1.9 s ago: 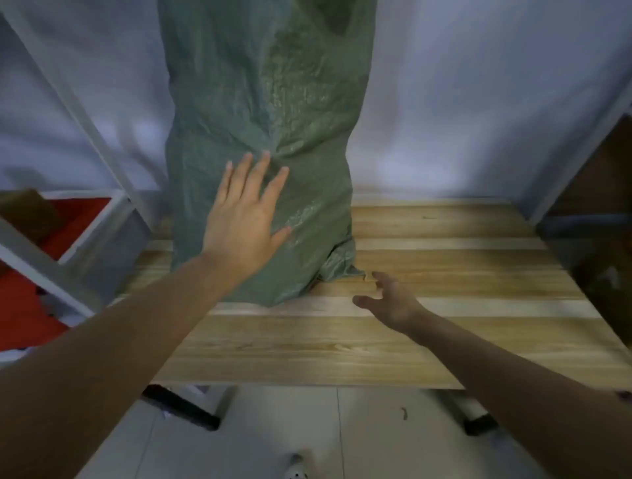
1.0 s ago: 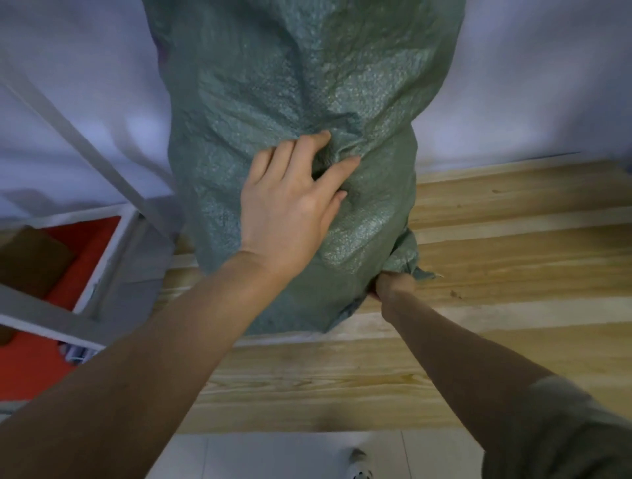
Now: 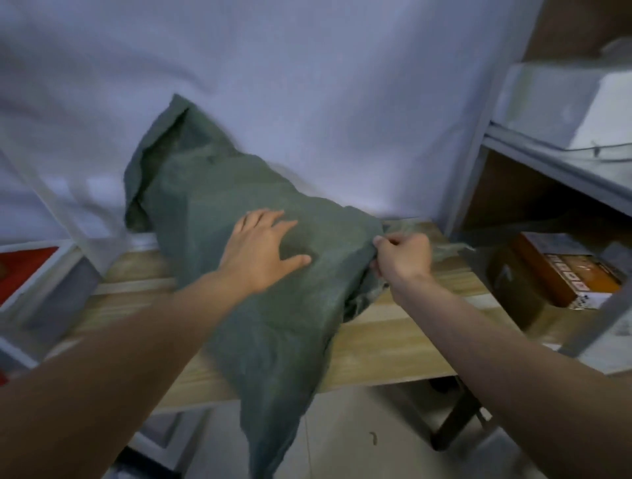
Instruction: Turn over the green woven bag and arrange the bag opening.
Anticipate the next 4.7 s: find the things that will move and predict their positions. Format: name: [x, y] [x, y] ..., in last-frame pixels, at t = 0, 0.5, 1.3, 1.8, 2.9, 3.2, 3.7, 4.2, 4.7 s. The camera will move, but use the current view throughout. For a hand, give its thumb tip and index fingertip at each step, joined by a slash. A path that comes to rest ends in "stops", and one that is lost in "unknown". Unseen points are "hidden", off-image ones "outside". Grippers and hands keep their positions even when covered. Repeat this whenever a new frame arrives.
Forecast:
green woven bag: [262, 257] [263, 285] [272, 281] [296, 269] [298, 219] [263, 194] [283, 185] [290, 186] [287, 133]
left hand: [310, 255]/[295, 215] [352, 290]/[335, 243] [338, 270]/[337, 266] [371, 214]/[368, 215] [283, 55]/[281, 57] [215, 66]/[211, 69] [229, 92]/[228, 94] [240, 82]/[241, 79] outside
right hand: [377, 240]/[370, 251] [366, 265]/[357, 258] [394, 249]/[394, 248] [402, 198]/[414, 198] [355, 93]/[348, 100] [295, 81]/[283, 84] [332, 123]/[342, 95] [362, 79]/[360, 90] outside/[354, 6]

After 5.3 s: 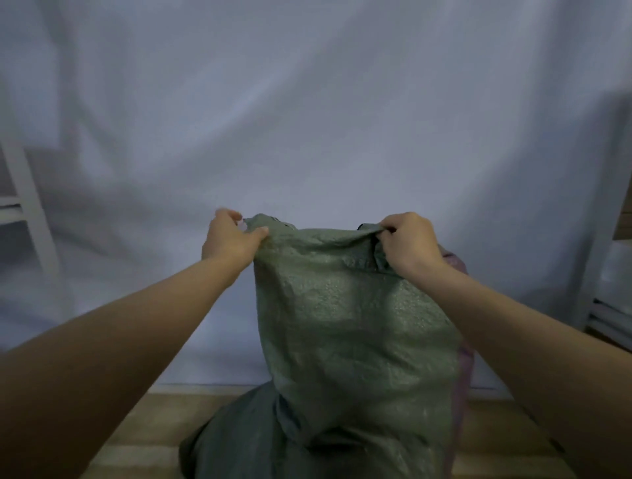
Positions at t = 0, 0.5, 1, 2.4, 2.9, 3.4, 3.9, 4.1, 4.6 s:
green woven bag: [346, 370] [343, 365] [317, 360] [292, 331] [297, 358] [301, 346] [316, 310] [316, 276] [326, 329]
left hand: [269, 226]/[247, 220] [293, 228]/[286, 230] [249, 249]/[244, 252] [225, 185]/[218, 185] [220, 242]/[210, 248] [229, 241]/[230, 243] [257, 193]/[261, 191] [278, 139]/[282, 138] [285, 225]/[291, 219]
right hand: [389, 228]/[376, 236] [404, 229]/[411, 226] [388, 254]/[400, 265] [351, 211]/[347, 220] [357, 335]/[386, 304] [366, 305]/[383, 309] [386, 262]/[382, 270] [385, 209]/[382, 213] [358, 187]/[363, 167]

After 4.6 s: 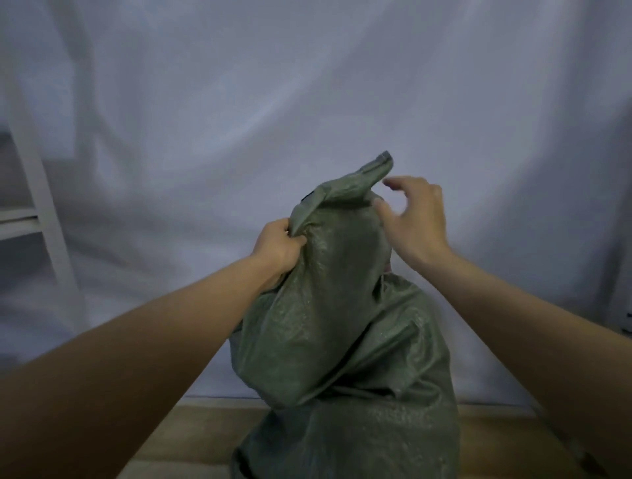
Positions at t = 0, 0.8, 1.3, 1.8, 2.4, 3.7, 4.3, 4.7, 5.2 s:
green woven bag: [346, 346] [337, 374] [329, 319] [347, 301] [373, 308] [343, 263] [321, 275] [318, 292] [318, 305]
left hand: [302, 237]/[308, 231] [253, 304]/[235, 271] [251, 181]/[258, 188] [289, 185]/[297, 194] [350, 181]/[353, 188] [322, 192]/[315, 192] [299, 202]/[298, 200] [307, 163]/[314, 194] [309, 217]/[304, 197]
right hand: [378, 198]/[383, 177] [365, 271]/[368, 266] [386, 192]/[379, 204] [415, 200]/[398, 203] [343, 223]/[356, 216] [366, 149]/[367, 148] [352, 173]/[354, 174] [318, 227]/[308, 200] [381, 224]/[388, 201]

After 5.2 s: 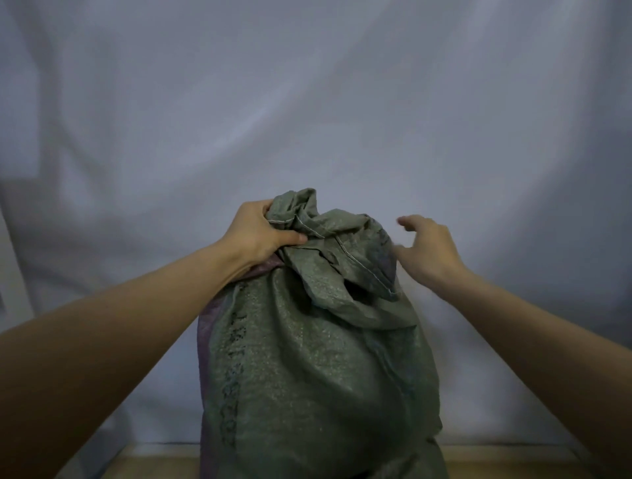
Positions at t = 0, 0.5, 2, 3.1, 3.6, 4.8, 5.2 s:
green woven bag: [321, 351] [313, 359] [316, 347] [319, 356] [302, 353] [299, 336] [302, 353]
left hand: [307, 241]/[301, 216] [273, 264]/[271, 242] [275, 228]/[266, 238] [305, 228]/[290, 225] [278, 234]/[269, 232] [270, 218]/[264, 232] [301, 258]/[289, 268]
right hand: [393, 246]/[400, 218] [350, 283]/[351, 247] [359, 223]/[358, 232] [366, 301]/[375, 256] [341, 292]/[349, 288] [338, 229]/[347, 237] [327, 193]/[328, 236]

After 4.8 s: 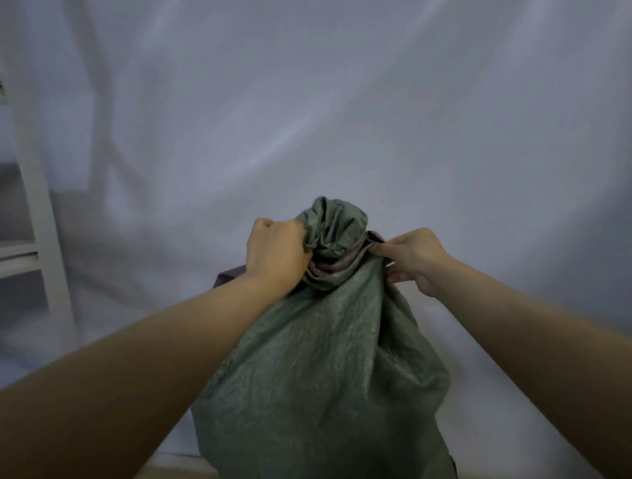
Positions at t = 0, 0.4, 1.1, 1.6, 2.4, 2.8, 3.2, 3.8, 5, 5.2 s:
green woven bag: [326, 360] [329, 379] [333, 397] [344, 370] [348, 379] [353, 397] [352, 401] [362, 412] [322, 336] [322, 328]
left hand: [301, 237]/[295, 251] [330, 278]/[318, 289] [251, 308]/[233, 278] [281, 269]/[277, 271] [294, 272]/[292, 275] [323, 269]/[321, 268] [381, 281]/[351, 276] [372, 293]/[351, 282] [314, 211]/[300, 210] [309, 215]/[296, 213]
right hand: [369, 250]/[378, 258] [360, 214]/[359, 258] [367, 274]/[376, 279] [378, 259]/[375, 250] [399, 270]/[387, 249] [366, 282]/[355, 256] [356, 278]/[356, 256] [383, 308]/[387, 266] [399, 237]/[394, 239] [403, 228]/[397, 233]

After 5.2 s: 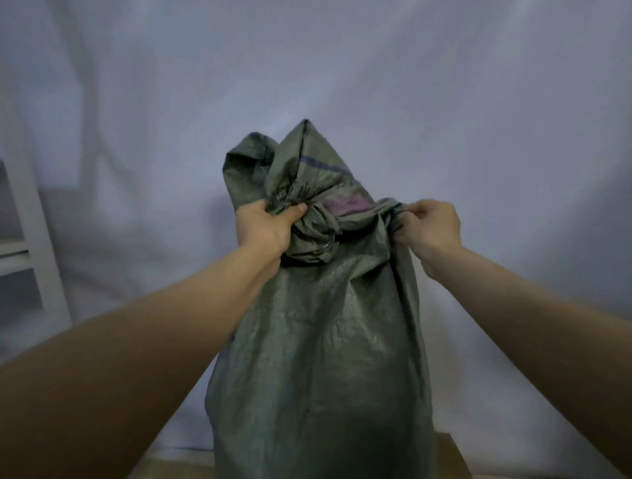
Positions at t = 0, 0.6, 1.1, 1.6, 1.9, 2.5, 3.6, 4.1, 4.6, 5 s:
green woven bag: [321, 321] [314, 340] [309, 310] [278, 315] [261, 301] [237, 303] [193, 309] [172, 334] [187, 350] [188, 351]
left hand: [306, 205]/[292, 204] [306, 219]/[291, 220] [299, 177]/[282, 180] [247, 196]/[231, 199] [219, 176]/[204, 180] [182, 190]/[167, 198] [159, 223]/[147, 236] [207, 250]/[181, 242] [218, 269]/[194, 246] [218, 263]/[187, 254]
right hand: [402, 217]/[396, 222] [408, 241]/[405, 242] [404, 185]/[402, 185] [346, 198]/[346, 195] [318, 175]/[313, 173] [272, 182]/[264, 179] [222, 204]/[214, 201] [231, 213]/[221, 213] [241, 227]/[233, 223] [228, 227]/[225, 226]

